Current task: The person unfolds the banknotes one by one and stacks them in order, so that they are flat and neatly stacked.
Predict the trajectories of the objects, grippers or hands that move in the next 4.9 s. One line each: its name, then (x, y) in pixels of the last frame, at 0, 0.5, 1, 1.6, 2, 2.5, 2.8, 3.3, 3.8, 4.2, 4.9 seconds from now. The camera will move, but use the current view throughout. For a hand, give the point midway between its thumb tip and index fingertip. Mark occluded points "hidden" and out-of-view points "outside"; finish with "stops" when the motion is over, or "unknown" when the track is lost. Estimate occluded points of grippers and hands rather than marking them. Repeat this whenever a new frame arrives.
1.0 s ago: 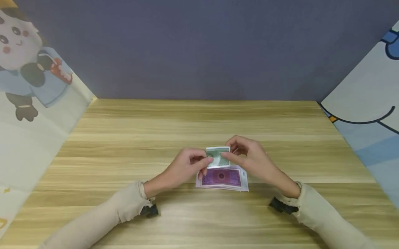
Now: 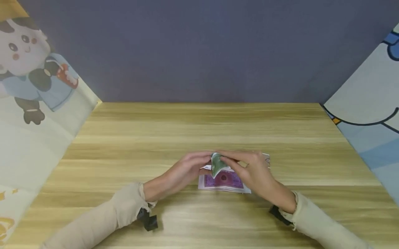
green banknote: (217, 165) (220, 164) (223, 167) (225, 169) (225, 171) (224, 180) stops
tan and yellow banknote: (266, 159) (266, 159) (266, 159) (266, 159) (266, 159) (266, 159) (266, 159) (266, 159) (266, 159) (257, 159) (259, 164)
left hand: (217, 157) (216, 158) (214, 157) (210, 161) (208, 167) (209, 177) (210, 178) (210, 177) (211, 175) (210, 179) (210, 179)
right hand: (222, 158) (227, 156) (232, 159) (239, 165) (240, 168) (239, 178) (238, 178) (238, 177) (239, 175) (256, 158) (264, 165)

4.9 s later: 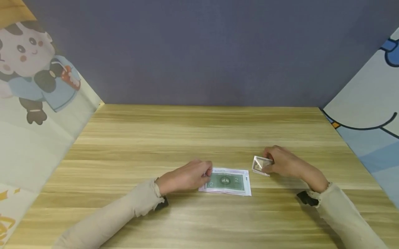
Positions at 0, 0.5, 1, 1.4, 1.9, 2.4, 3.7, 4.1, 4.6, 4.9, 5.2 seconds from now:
tan and yellow banknote: (262, 165) (259, 166) (256, 162) (243, 167) (232, 167) (232, 162) (229, 168) (231, 173) (230, 171) (229, 171) (226, 173)
left hand: (212, 181) (211, 181) (213, 181) (227, 171) (226, 175) (224, 168) (222, 169) (221, 172) (214, 172) (212, 174) (210, 176)
right hand: (265, 167) (262, 166) (258, 161) (244, 167) (241, 170) (245, 161) (237, 166) (242, 170) (245, 171) (246, 173) (246, 175)

